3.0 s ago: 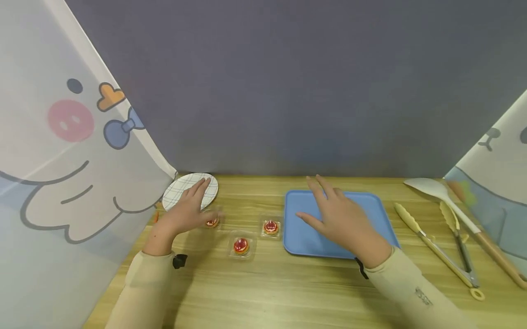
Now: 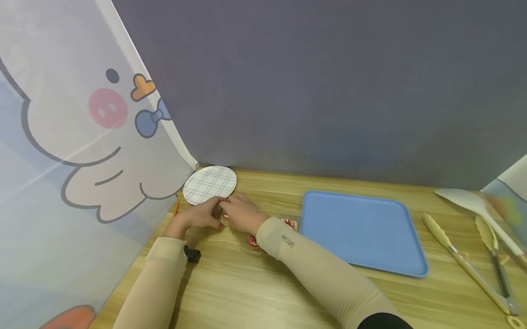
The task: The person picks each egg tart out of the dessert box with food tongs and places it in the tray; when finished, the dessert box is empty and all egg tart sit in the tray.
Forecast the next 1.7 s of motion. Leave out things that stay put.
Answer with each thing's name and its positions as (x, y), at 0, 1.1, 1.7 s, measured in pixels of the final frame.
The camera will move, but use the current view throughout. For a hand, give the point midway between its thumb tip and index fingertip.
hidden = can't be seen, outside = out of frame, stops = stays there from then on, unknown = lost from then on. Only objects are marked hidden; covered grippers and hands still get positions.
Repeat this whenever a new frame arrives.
clear plastic dome lid: (227, 212) (228, 204) (237, 195)
right hand: (221, 217) (221, 206) (231, 190)

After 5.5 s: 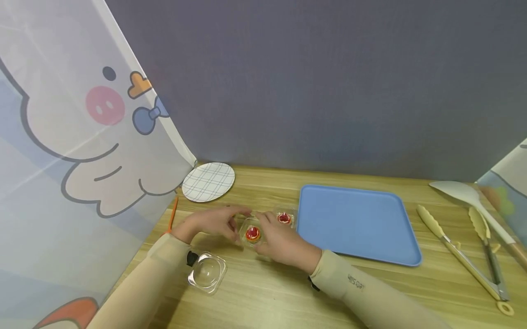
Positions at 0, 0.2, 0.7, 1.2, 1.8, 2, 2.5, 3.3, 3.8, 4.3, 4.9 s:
clear plastic dome lid: (252, 232) (252, 232) (250, 233) (251, 232) (252, 232) (252, 232) (252, 230) (253, 230) (254, 228) (253, 224) (256, 219)
right hand: (253, 233) (249, 235) (247, 238) (247, 237) (247, 237) (248, 236) (250, 235) (250, 236) (250, 238) (249, 229) (251, 221)

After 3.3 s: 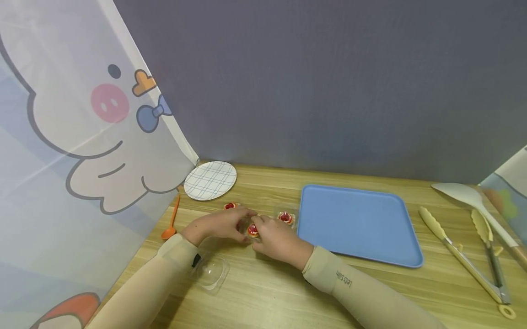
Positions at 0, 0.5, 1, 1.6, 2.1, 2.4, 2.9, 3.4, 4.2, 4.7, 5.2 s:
clear plastic dome lid: (254, 228) (255, 227) (255, 222) (257, 218) (259, 215) (261, 216) (256, 223) (255, 272) (250, 263) (254, 265) (254, 265)
left hand: (251, 232) (251, 232) (250, 233) (249, 235) (248, 237) (248, 237) (253, 237) (251, 237) (244, 232) (258, 212) (278, 208)
right hand: (252, 235) (252, 237) (251, 228) (253, 220) (258, 210) (259, 206) (258, 214) (255, 263) (257, 264) (274, 247) (286, 235)

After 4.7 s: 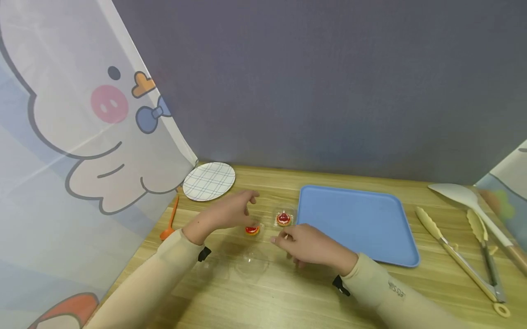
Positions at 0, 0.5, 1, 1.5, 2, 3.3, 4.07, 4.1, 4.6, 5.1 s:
clear plastic dome lid: (283, 218) (283, 218) (284, 217) (283, 217) (283, 217) (281, 213) (285, 208) (284, 209) (284, 251) (287, 276)
left hand: (256, 212) (276, 209) (275, 215) (277, 219) (278, 223) stops
right hand: (272, 247) (284, 235) (288, 222) (285, 219) (281, 221) (278, 216) (282, 202) (281, 203) (281, 243) (280, 268)

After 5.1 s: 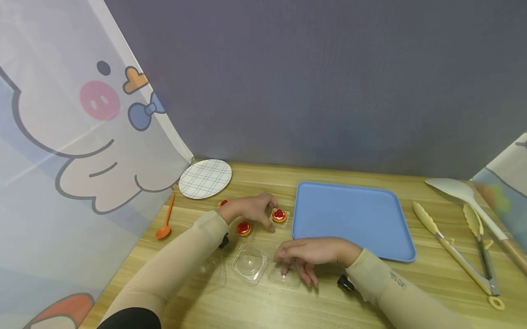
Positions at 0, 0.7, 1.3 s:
clear plastic dome lid: (284, 273) (282, 292) (282, 292)
right hand: (278, 266) (281, 260) (340, 235)

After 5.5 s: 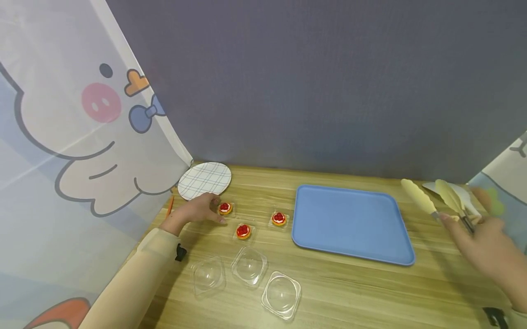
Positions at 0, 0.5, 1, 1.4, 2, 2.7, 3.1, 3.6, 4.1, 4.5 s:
yellow-tipped food tongs: (457, 224) (423, 207) (365, 188) (312, 177) (267, 188) (251, 202) stops
right hand: (463, 229) (436, 201) (369, 179) (313, 173) (263, 189) (243, 206) (240, 205) (238, 209) stops

